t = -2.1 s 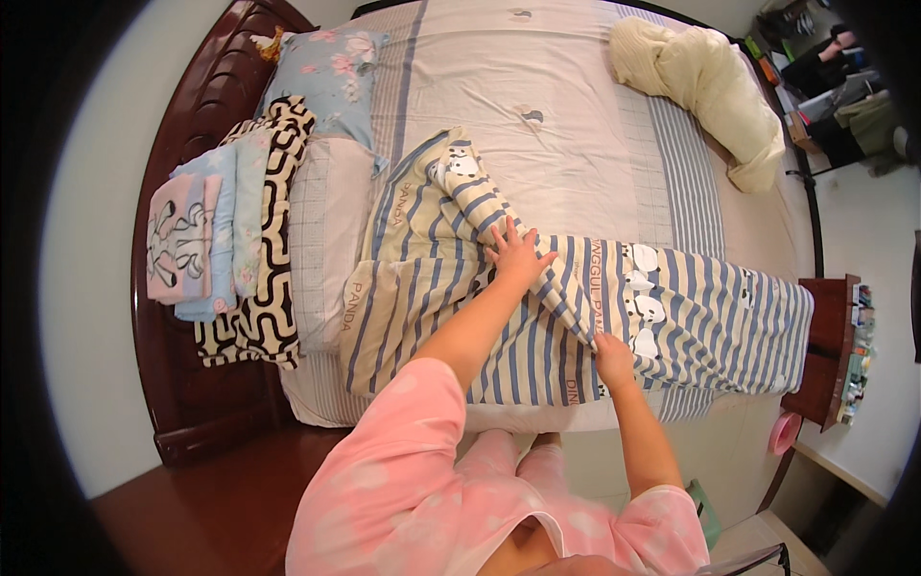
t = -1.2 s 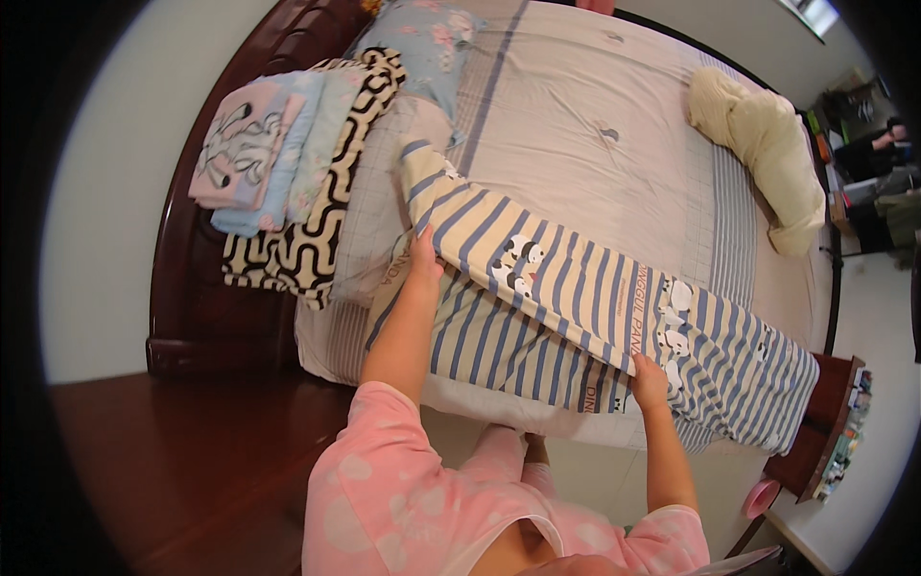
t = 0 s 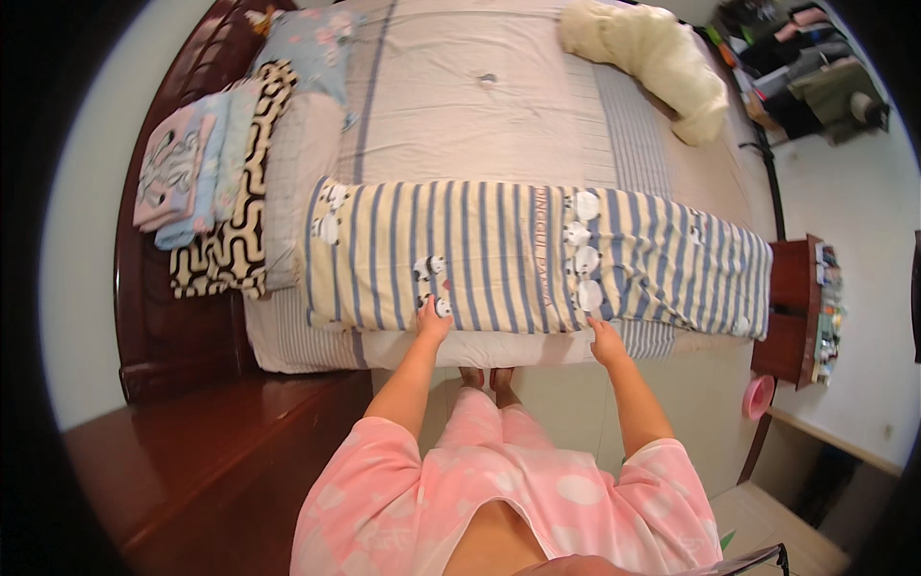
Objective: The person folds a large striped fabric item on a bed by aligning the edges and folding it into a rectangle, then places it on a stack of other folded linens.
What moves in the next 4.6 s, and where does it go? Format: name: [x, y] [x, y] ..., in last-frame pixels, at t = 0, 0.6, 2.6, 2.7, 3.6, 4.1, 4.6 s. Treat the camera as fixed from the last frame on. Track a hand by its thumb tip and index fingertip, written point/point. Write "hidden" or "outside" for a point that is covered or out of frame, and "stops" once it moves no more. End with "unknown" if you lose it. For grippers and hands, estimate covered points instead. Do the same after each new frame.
blue and cream striped panda quilt: [544, 259] [558, 263] [501, 249] [506, 248] [568, 243] [611, 271] [591, 280]
left hand: [451, 318]/[432, 294] [524, 341]/[522, 312] [351, 295]/[328, 296] [351, 296]/[332, 297] [494, 309]/[488, 287] [514, 303]/[504, 264] [509, 307]/[505, 267]
right hand: [597, 346]/[590, 319] [645, 344]/[659, 316] [467, 305]/[452, 288] [467, 304]/[453, 287] [486, 250]/[485, 220] [623, 282]/[627, 265] [595, 200]/[588, 203]

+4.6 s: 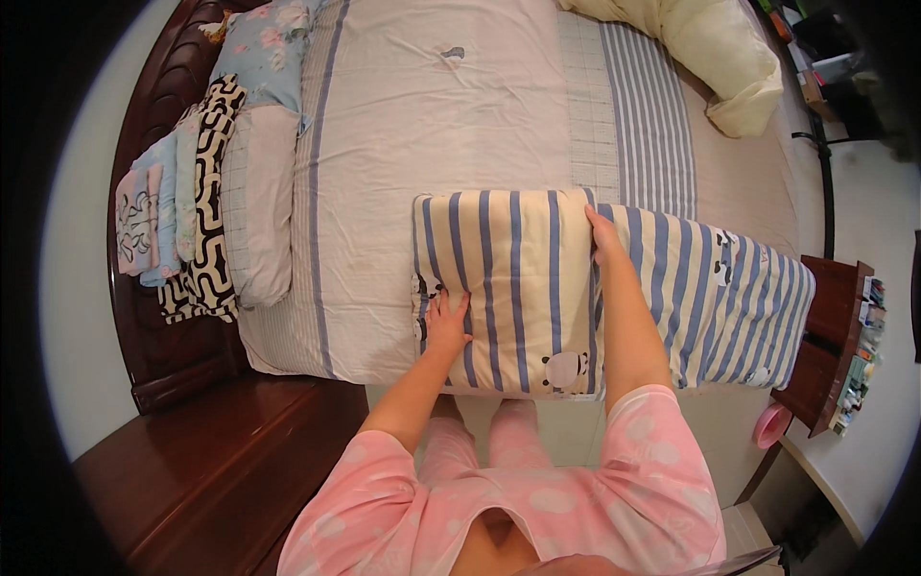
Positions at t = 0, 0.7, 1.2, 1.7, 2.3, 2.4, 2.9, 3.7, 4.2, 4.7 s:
blue and cream striped panda quilt: [593, 294] [592, 297] [598, 294] [641, 269] [641, 269] [641, 269] [641, 269] [641, 269] [641, 269] [650, 281]
left hand: [471, 339]/[468, 293] [474, 342]/[473, 299] [469, 361]/[467, 324] [450, 384]/[454, 351] [472, 427]/[460, 398] [473, 434]/[461, 404] [524, 441]/[531, 415] [693, 424]/[701, 406] [729, 387]/[730, 368] [739, 400]/[739, 387]
right hand: [591, 209]/[585, 210] [600, 264]/[606, 266] [555, 352]/[565, 317] [557, 365]/[567, 331] [625, 447]/[642, 425] [632, 453]/[650, 431] [676, 464]/[691, 448] [752, 445]/[754, 436] [765, 403]/[766, 394] [762, 366]/[770, 357]

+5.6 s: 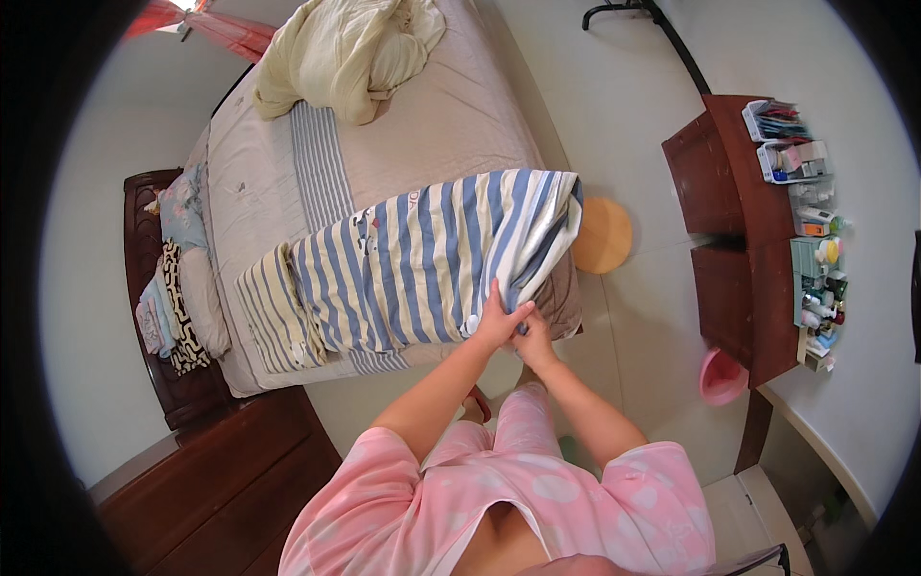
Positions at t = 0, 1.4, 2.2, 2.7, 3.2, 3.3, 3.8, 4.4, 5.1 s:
blue and cream striped panda quilt: [410, 266] [368, 287] [369, 280] [367, 284] [357, 293] [357, 290] [352, 286] [321, 285] [323, 289]
left hand: [522, 309]/[494, 282] [397, 341]/[396, 325] [373, 340]/[368, 335] [353, 344]/[338, 333] [403, 331]/[371, 303] [401, 330]/[362, 305] [337, 336]/[324, 315] [251, 362]/[250, 345] [257, 347]/[244, 337]
right hand: [511, 327]/[519, 308] [381, 193]/[392, 178] [360, 270]/[365, 260] [432, 253]/[447, 239] [400, 268]/[407, 278] [383, 275]/[394, 283] [346, 244]/[383, 237] [225, 295]/[236, 263] [269, 330]/[256, 310]

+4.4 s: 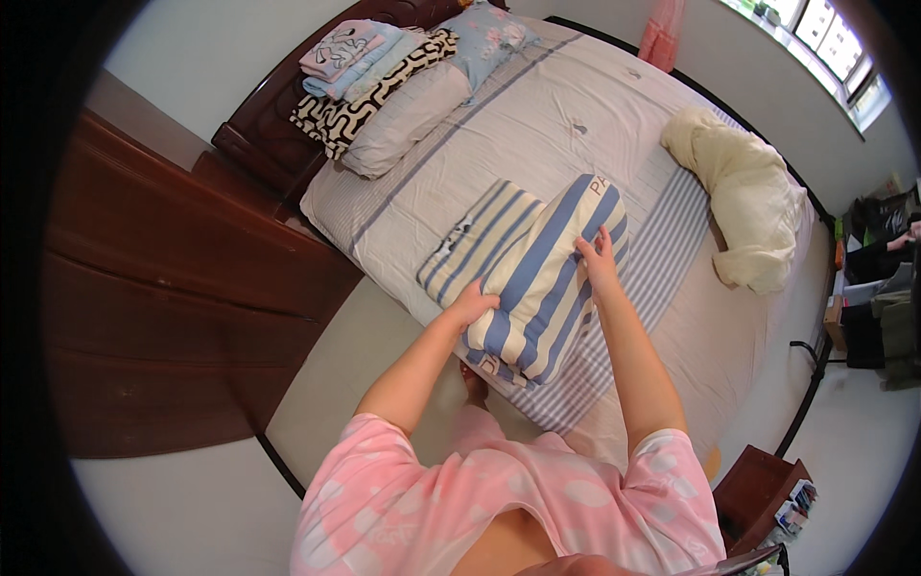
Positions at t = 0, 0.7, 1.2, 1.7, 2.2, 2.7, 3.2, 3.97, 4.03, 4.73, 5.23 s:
blue and cream striped panda quilt: [530, 276] [487, 243] [502, 258] [511, 276] [509, 286] [498, 266] [437, 201] [435, 219] [419, 221] [416, 231] [433, 237]
left hand: [497, 305]/[502, 281] [452, 256]/[445, 227] [450, 251]/[440, 226] [467, 250]/[457, 227] [467, 256]/[467, 232] [450, 252]/[452, 246] [378, 210]/[378, 201] [354, 221]/[336, 210] [349, 228]/[324, 211] [438, 200]/[406, 193] [526, 229]/[514, 215]
right hand: [580, 238]/[606, 229] [498, 274]/[508, 242] [549, 296]/[580, 285] [554, 312]/[581, 295] [556, 320]/[594, 320] [546, 303]/[563, 296] [515, 219]/[525, 201] [475, 246]/[472, 242] [465, 251]/[462, 250] [503, 242]/[499, 233] [598, 251]/[593, 241]

